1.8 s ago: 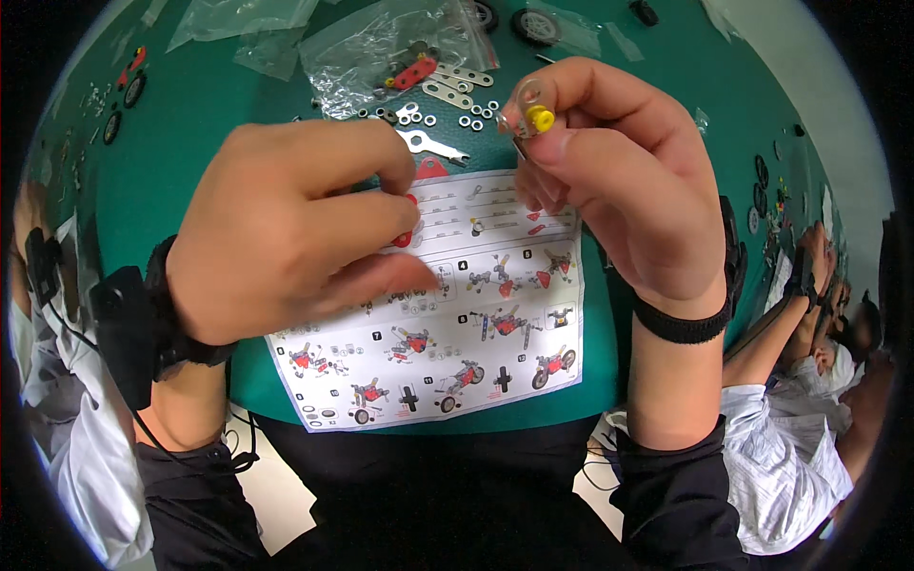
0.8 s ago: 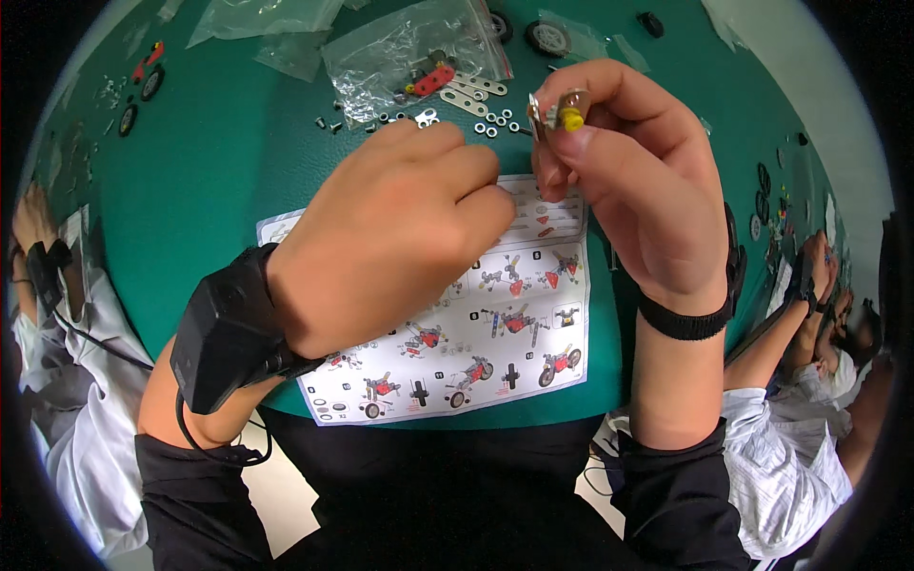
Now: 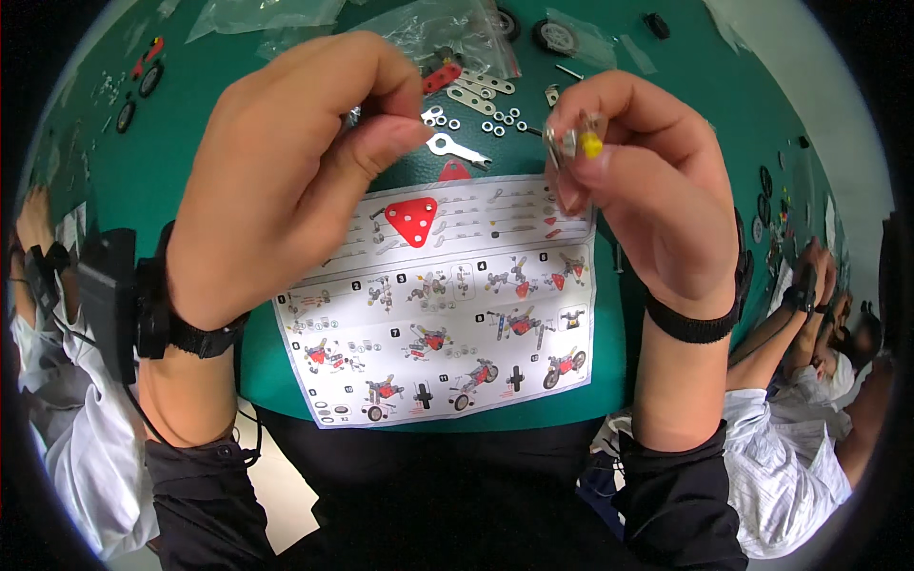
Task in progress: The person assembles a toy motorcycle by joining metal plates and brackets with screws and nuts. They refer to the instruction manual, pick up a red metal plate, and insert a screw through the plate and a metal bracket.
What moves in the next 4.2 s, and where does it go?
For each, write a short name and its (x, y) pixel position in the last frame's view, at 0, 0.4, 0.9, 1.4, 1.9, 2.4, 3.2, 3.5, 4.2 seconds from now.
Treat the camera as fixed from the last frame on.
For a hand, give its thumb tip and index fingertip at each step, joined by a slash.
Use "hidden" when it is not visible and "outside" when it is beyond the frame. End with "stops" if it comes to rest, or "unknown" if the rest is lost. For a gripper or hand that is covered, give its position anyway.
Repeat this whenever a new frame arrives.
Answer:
metal bracket assembly with yellow knob: (574, 143) (545, 234) (531, 249) (558, 256) (543, 241) (534, 244) (545, 231) (549, 205) (574, 164)
left hand: (403, 135)/(382, 118) (513, 204)/(456, 185) (519, 215)/(489, 231) (519, 279)/(481, 219) (485, 269)/(494, 225) (470, 258)/(477, 222) (473, 253)/(483, 217) (467, 235)/(483, 188) (403, 252)/(397, 191)
right hand: (588, 154)/(552, 122) (552, 240)/(527, 212) (546, 245)/(519, 216) (575, 245)/(508, 232) (561, 228)/(501, 214) (550, 231)/(508, 215) (567, 246)/(503, 227) (566, 217)/(499, 215) (593, 176)/(544, 172)

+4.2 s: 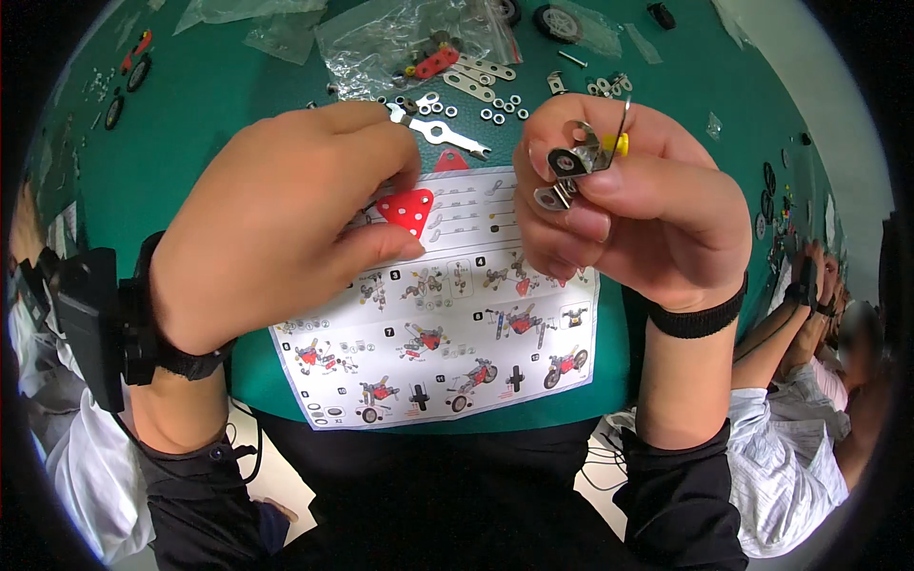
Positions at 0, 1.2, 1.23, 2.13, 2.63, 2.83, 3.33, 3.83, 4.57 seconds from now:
metal bracket assembly with yellow knob: (581, 160) (538, 177) (538, 177) (536, 183) (536, 183) (536, 181) (534, 183) (545, 178) (572, 146)
left hand: (397, 250)/(390, 186) (394, 228)/(401, 191) (395, 226)/(403, 188) (379, 245)/(411, 171) (384, 259)/(405, 174) (393, 255)/(417, 166) (385, 266)/(404, 181) (376, 238)/(413, 182) (405, 217)/(427, 172)
right hand: (603, 174)/(548, 168) (573, 191)/(502, 173) (572, 190)/(501, 173) (571, 193)/(500, 181) (570, 194)/(502, 179) (572, 196)/(502, 182) (569, 195)/(501, 180) (578, 192)/(505, 174) (600, 150)/(517, 135)

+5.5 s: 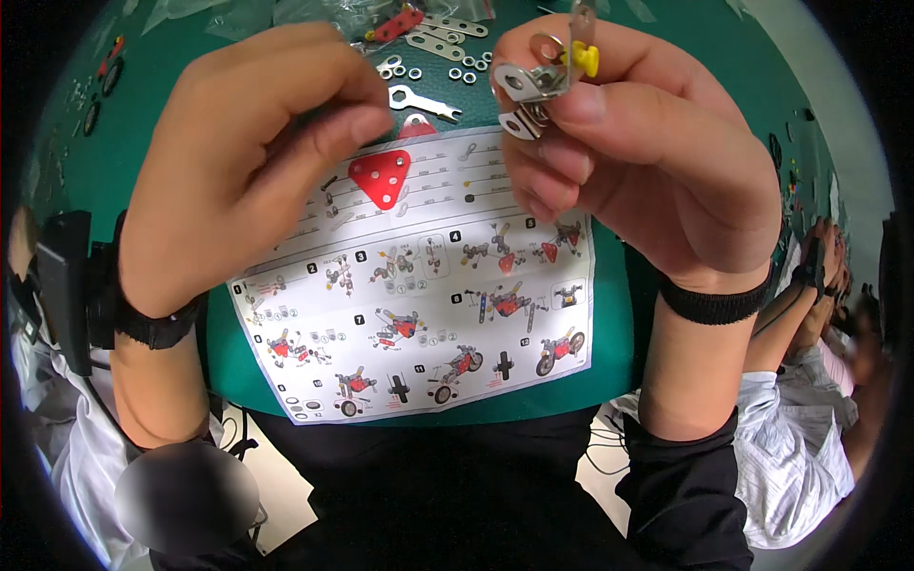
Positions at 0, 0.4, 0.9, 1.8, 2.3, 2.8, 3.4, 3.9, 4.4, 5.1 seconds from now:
metal bracket assembly with yellow knob: (546, 81) (540, 80) (589, 57) (547, 64) (589, 35) (569, 51) (568, 51) (570, 56) (582, 65) (601, 69)
red triangular plate with holes: (380, 177) (381, 192) (431, 129) (435, 127) (481, 107) (449, 178) (437, 183) (437, 192) (445, 187) (464, 149)
left hand: (364, 134)/(363, 107) (377, 175)/(388, 153) (418, 92)/(408, 90) (370, 112)/(366, 92) (409, 92)/(404, 81) (411, 162)/(402, 146) (409, 203)/(403, 155) (415, 219)/(414, 156) (429, 195)/(413, 151) (397, 117)/(387, 103)
right hand: (588, 79)/(479, 75) (578, 74)/(476, 78) (628, 55)/(526, 55) (579, 56)/(496, 70) (622, 30)/(532, 34) (598, 44)/(513, 58) (600, 40)/(513, 53) (600, 46)/(507, 51) (618, 65)/(518, 62) (631, 70)/(553, 67)

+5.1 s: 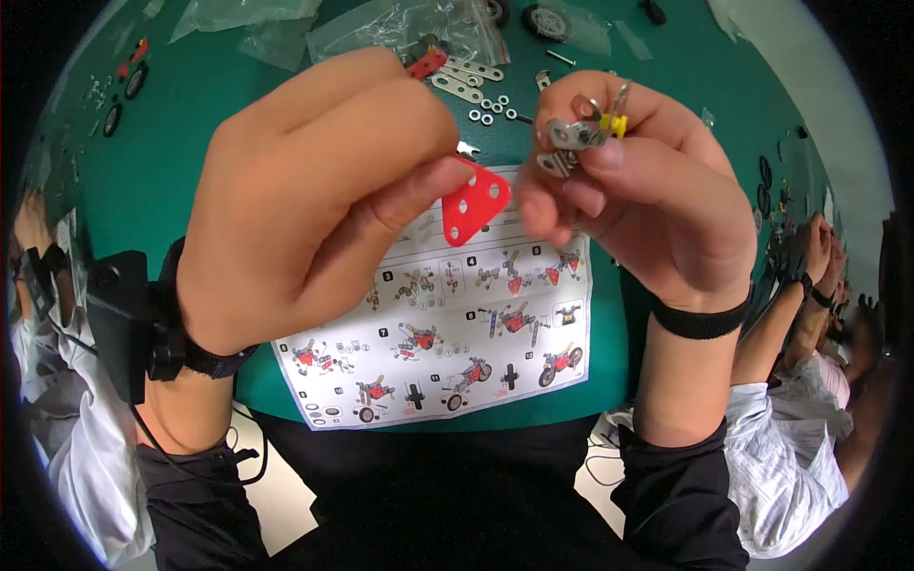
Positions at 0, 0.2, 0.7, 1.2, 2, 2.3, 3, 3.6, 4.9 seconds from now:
metal bracket assembly with yellow knob: (583, 134) (556, 136) (526, 137) (523, 112) (538, 98) (543, 97) (519, 123) (547, 93) (629, 110)
red triangular plate with holes: (473, 200) (476, 234) (474, 241) (474, 226) (441, 168) (443, 160) (485, 207) (458, 194) (443, 211)
left hand: (418, 170)/(410, 159) (422, 206)/(428, 181) (411, 223)/(436, 193) (434, 227)/(459, 185) (440, 232)/(501, 172) (429, 210)/(495, 164) (451, 215)/(486, 182) (422, 205)/(439, 156) (351, 212)/(394, 182)
right hand: (605, 139)/(545, 129) (584, 143)/(523, 131) (559, 136)/(503, 126) (556, 118)/(508, 116) (580, 108)/(537, 117) (582, 106)/(541, 118) (565, 123)/(500, 115) (571, 116)/(509, 88) (647, 123)/(556, 93)

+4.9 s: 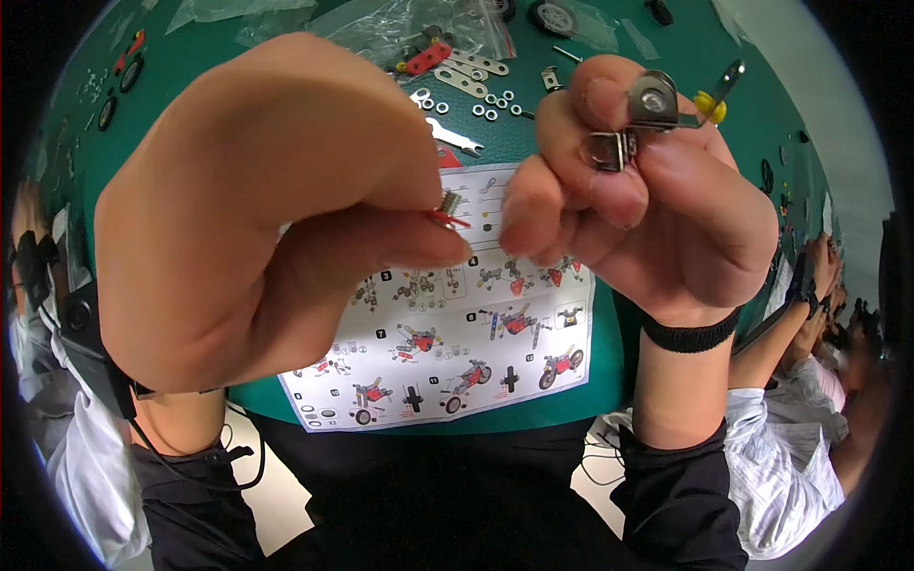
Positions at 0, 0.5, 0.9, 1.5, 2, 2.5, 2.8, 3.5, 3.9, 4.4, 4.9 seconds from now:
metal bracket assembly with yellow knob: (651, 117) (626, 120) (615, 118) (606, 85) (604, 66) (600, 67) (616, 66) (591, 139) (574, 192) (574, 180) (589, 201)
red triangular plate with holes: (447, 218) (462, 222) (461, 217) (340, 47) (424, 169) (416, 191) (406, 193) stops
left hand: (348, 217)/(396, 189) (395, 224)/(425, 197) (399, 216)/(426, 194) (280, 80)/(286, 39) (387, 162)/(402, 139) (401, 242)/(382, 198) (387, 104)/(410, 81) (424, 106)/(427, 79) (567, 162)/(511, 140) (573, 161)/(537, 156) (582, 206)/(528, 176)
right hand: (670, 132)/(573, 95) (650, 141)/(551, 109) (649, 136)/(553, 124) (635, 90)/(597, 118) (643, 84)/(573, 50) (640, 80)/(571, 53) (648, 83)/(595, 59) (619, 144)/(563, 136) (613, 197)/(545, 187) (603, 191)/(533, 179) (615, 215)/(523, 183)

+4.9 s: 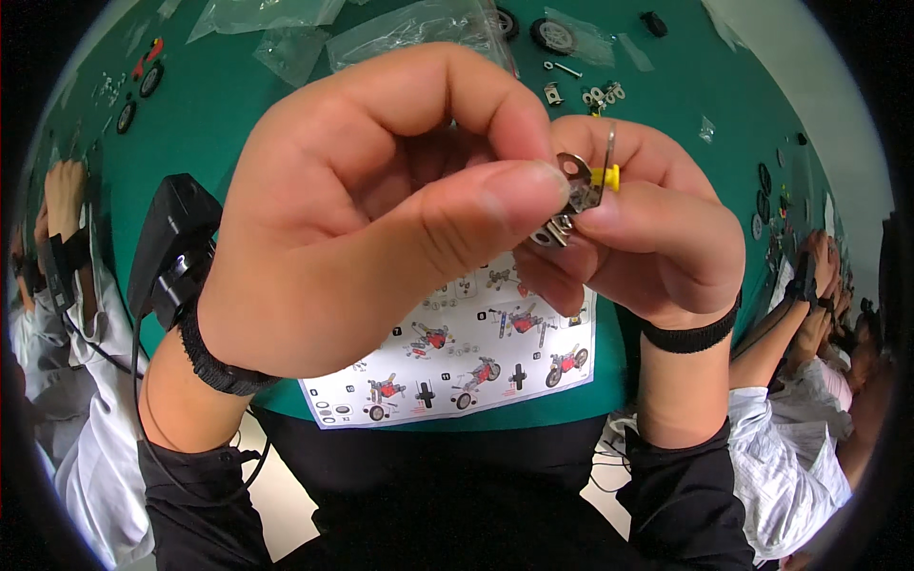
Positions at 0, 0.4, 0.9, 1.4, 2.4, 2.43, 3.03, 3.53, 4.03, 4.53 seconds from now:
metal bracket assembly with yellow knob: (578, 193) (576, 178) (565, 176) (567, 179) (579, 177) (580, 176) (585, 155) (588, 152) stops
left hand: (565, 187)/(529, 173) (467, 152)/(483, 146) (566, 176)/(538, 145) (537, 173)/(506, 157) (525, 179)/(522, 146) (515, 168)/(512, 143) (420, 124)/(406, 103) (408, 223)/(430, 182) (413, 209)/(428, 184) (428, 228)/(443, 213)
right hand: (602, 205)/(527, 184) (603, 197)/(514, 175) (588, 181)/(521, 172) (584, 189)/(530, 187) (591, 178)/(518, 168) (592, 178)/(520, 169) (601, 158)/(547, 162) (611, 153)/(553, 156) (610, 154)/(553, 159) (613, 149)/(562, 165)

